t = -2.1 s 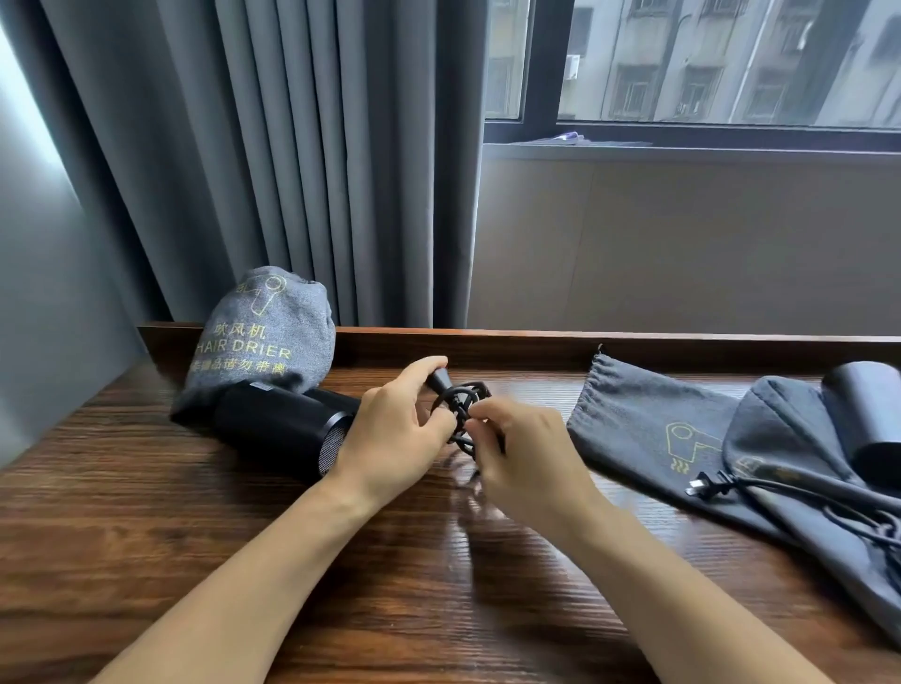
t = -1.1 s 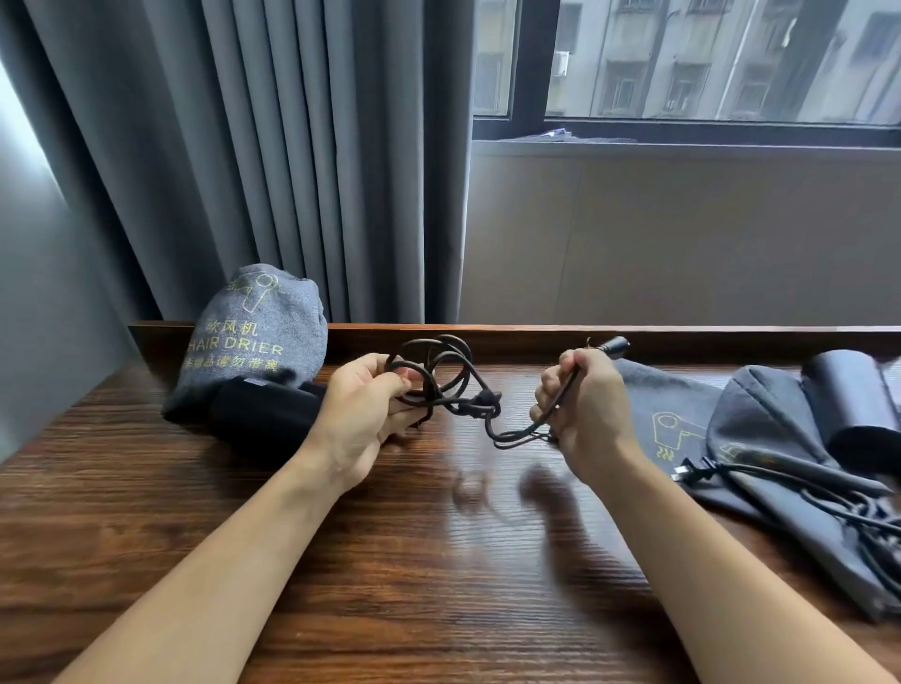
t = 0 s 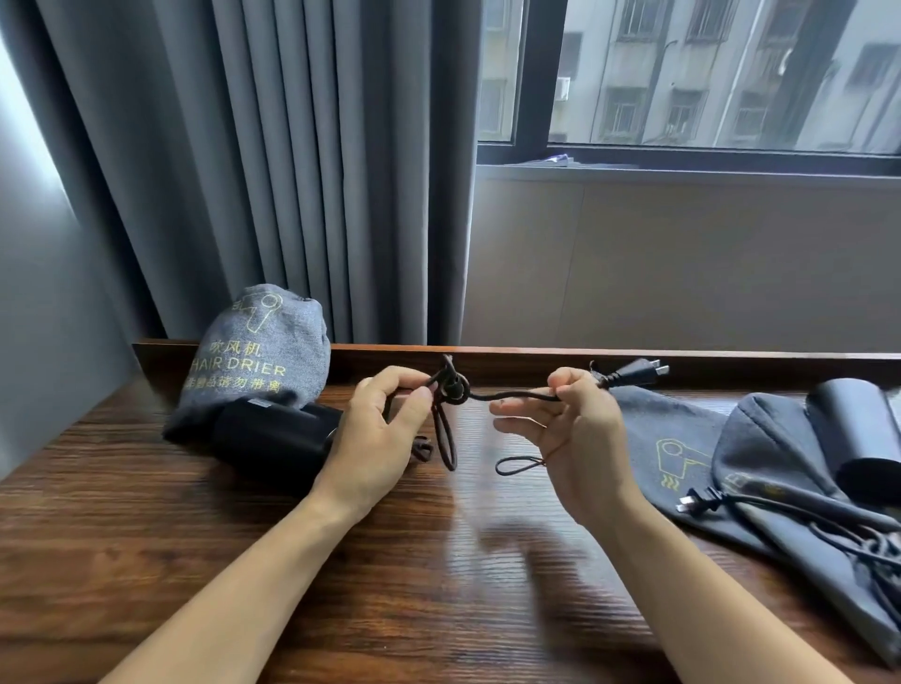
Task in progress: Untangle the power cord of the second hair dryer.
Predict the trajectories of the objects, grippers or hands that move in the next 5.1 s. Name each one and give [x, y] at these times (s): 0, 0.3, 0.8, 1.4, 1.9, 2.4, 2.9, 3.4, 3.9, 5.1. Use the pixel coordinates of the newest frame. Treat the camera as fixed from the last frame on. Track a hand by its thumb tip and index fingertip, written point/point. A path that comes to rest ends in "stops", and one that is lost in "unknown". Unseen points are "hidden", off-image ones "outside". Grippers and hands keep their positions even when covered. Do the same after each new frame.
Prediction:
black power cord with plug: [452, 395] [451, 392] [470, 409] [469, 402] [465, 433] [455, 446] [451, 440] [452, 435] [446, 420] [459, 442]
left hand: [429, 391]/[436, 385] [425, 389]/[436, 387] [467, 421]/[459, 433] [466, 429]/[470, 433] [457, 410]/[452, 406] [449, 403]/[453, 412] [429, 390]/[446, 409] [418, 392]/[433, 405] [404, 380]/[417, 387] [402, 379]/[412, 386]
right hand: [557, 391]/[551, 383] [522, 409]/[511, 408] [507, 405]/[487, 407] [480, 417]/[484, 389] [491, 407]/[478, 383] [487, 398]/[487, 387] [494, 424]/[496, 420] [512, 389]/[484, 448] [530, 373]/[505, 398] [566, 370]/[552, 394]

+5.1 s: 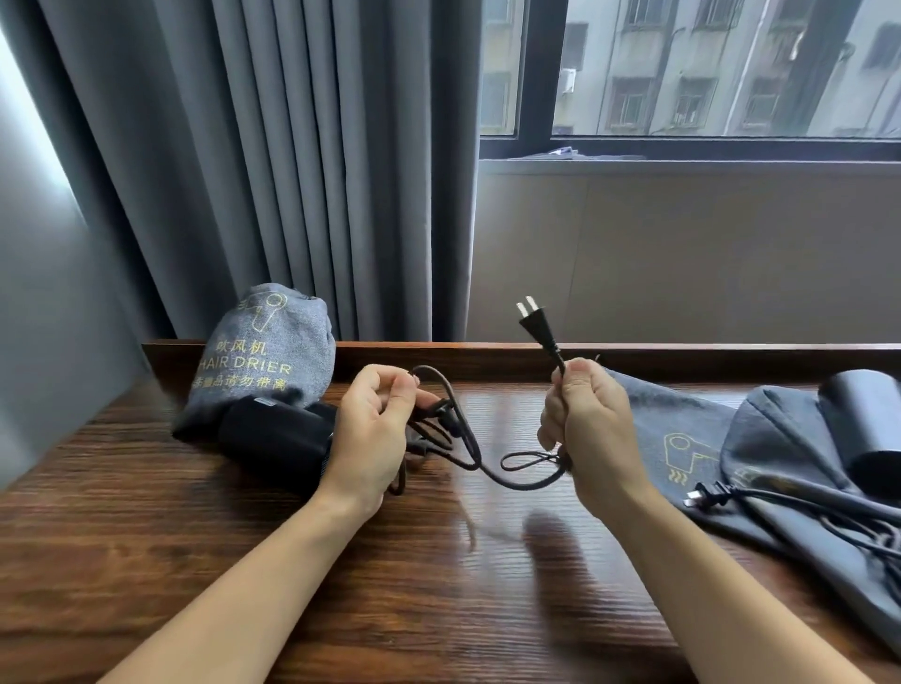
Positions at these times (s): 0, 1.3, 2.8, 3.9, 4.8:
black power cord with plug: [462, 437] [456, 453] [462, 436] [446, 436] [494, 419]
left hand: [404, 376]/[415, 382] [429, 400]/[440, 424] [419, 379]/[421, 406] [409, 379]/[414, 389] [469, 408]/[471, 406]
right hand: [569, 365]/[555, 389] [489, 423]/[488, 422] [501, 418]/[507, 409] [483, 433]/[471, 409] [499, 410]/[494, 396]

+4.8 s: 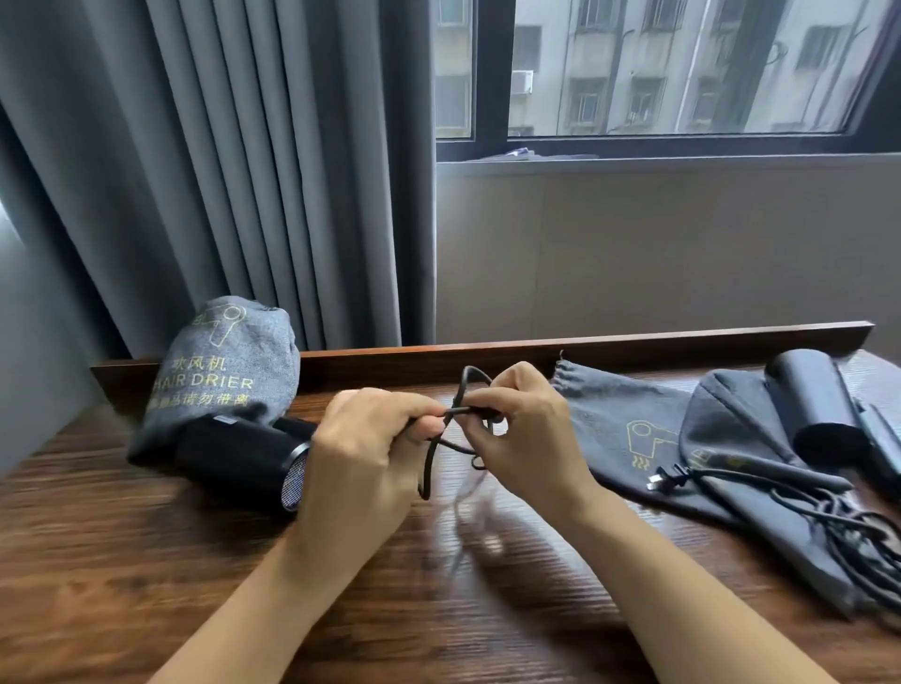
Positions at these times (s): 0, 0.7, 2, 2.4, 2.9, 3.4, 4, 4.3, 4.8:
black power cord with plug: [459, 420] [428, 438] [434, 483] [483, 466] [456, 449] [398, 428] [416, 435] [402, 437] [431, 434]
left hand: [432, 412]/[434, 409] [355, 375]/[370, 385] [398, 389]/[454, 383] [457, 549]/[416, 513] [369, 377]/[380, 410] [309, 360]/[334, 376] [328, 361]/[355, 370] [322, 357]/[343, 362] [332, 362]/[356, 362]
right hand: [466, 411]/[460, 397] [473, 427]/[477, 410] [478, 377]/[464, 391] [527, 370]/[507, 361] [533, 356]/[505, 359] [469, 420]/[451, 407] [468, 428]/[446, 418] [458, 441]/[450, 406] [469, 433]/[451, 435]

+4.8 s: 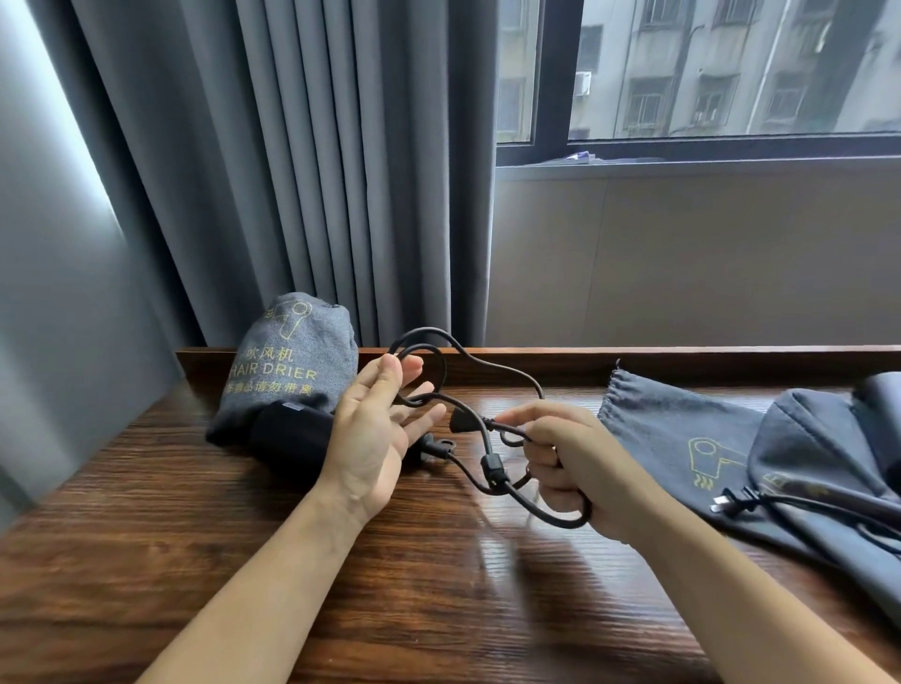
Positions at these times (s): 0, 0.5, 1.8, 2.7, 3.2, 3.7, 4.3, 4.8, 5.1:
black power cord with plug: [486, 434] [494, 438] [512, 446] [495, 413] [511, 423] [526, 423] [543, 436] [514, 438] [509, 442]
left hand: [393, 358]/[416, 359] [416, 368]/[438, 370] [485, 426]/[477, 387] [393, 350]/[364, 318] [195, 334]/[174, 338] [424, 384]/[443, 379] [482, 409]/[433, 470] [443, 363]/[446, 388] [415, 346]/[448, 345]
right hand: [523, 437]/[505, 437] [506, 448]/[522, 464] [507, 442]/[496, 453] [535, 406]/[502, 412] [608, 401]/[589, 377] [549, 382]/[543, 379] [593, 362]/[560, 364] [558, 438]/[522, 385] [545, 419]/[518, 393]

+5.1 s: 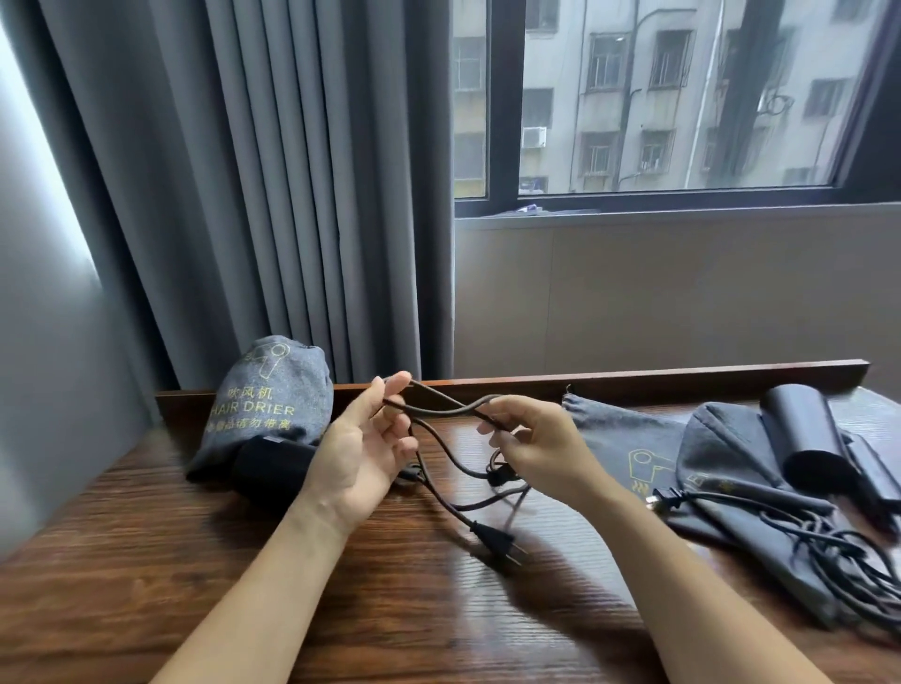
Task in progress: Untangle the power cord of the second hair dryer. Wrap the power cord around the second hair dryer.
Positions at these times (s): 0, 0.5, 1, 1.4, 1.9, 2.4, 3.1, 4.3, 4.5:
black hair dryer: [275, 471] [275, 471] [275, 471] [275, 471] [275, 471] [300, 481] [377, 398] [388, 318] [328, 304]
black power cord with plug: [462, 451] [493, 440] [495, 469] [469, 515] [502, 521] [497, 533] [502, 563] [501, 491] [487, 542]
left hand: [384, 378]/[413, 376] [473, 491]/[465, 395] [462, 499]/[456, 477] [449, 573]/[431, 600] [498, 578]/[474, 578] [303, 423]/[264, 509] [444, 417]/[349, 417] [376, 354]/[397, 379] [317, 340]/[339, 368]
right hand: [500, 438]/[474, 415] [547, 404]/[515, 313] [560, 455]/[533, 408] [513, 483]/[496, 457] [524, 522]/[521, 536] [508, 477]/[513, 492] [397, 477]/[417, 366] [423, 515]/[429, 517] [454, 476]/[481, 492]

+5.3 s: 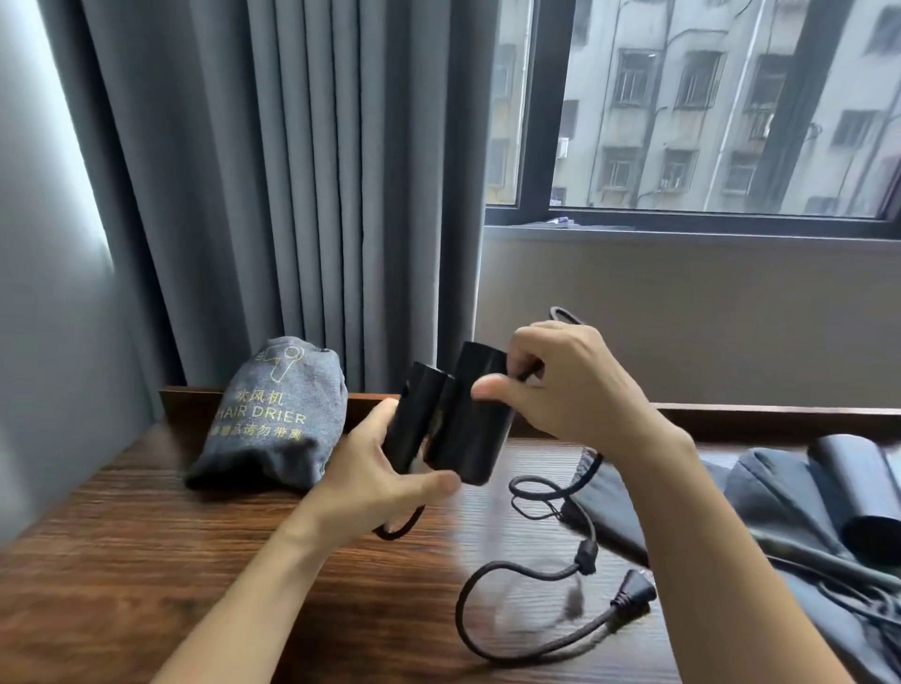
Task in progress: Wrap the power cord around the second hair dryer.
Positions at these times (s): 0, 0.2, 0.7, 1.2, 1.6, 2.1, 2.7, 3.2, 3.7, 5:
black hair dryer: [455, 416] [486, 449] [504, 469] [457, 321] [413, 212] [422, 223] [414, 211] [202, 129] [458, 229] [560, 321]
black power cord with plug: [556, 550] [572, 548] [552, 555] [516, 479] [457, 372] [452, 389] [420, 336] [410, 348] [464, 420] [613, 441]
left hand: [459, 478]/[437, 431] [456, 471]/[446, 459] [458, 486]/[451, 479] [427, 371]/[425, 383] [398, 266]/[403, 266] [401, 262]/[404, 255] [391, 254]/[394, 249] [217, 198]/[225, 201] [431, 269]/[433, 265] [527, 344]/[510, 343]
right hand: [473, 388]/[531, 379] [511, 379]/[503, 370] [520, 372]/[510, 368] [454, 382]/[458, 381] [435, 378]/[433, 408] [435, 407]/[424, 416] [477, 335]/[458, 348] [541, 404]/[534, 425] [423, 354]/[416, 351] [557, 333]/[547, 328]

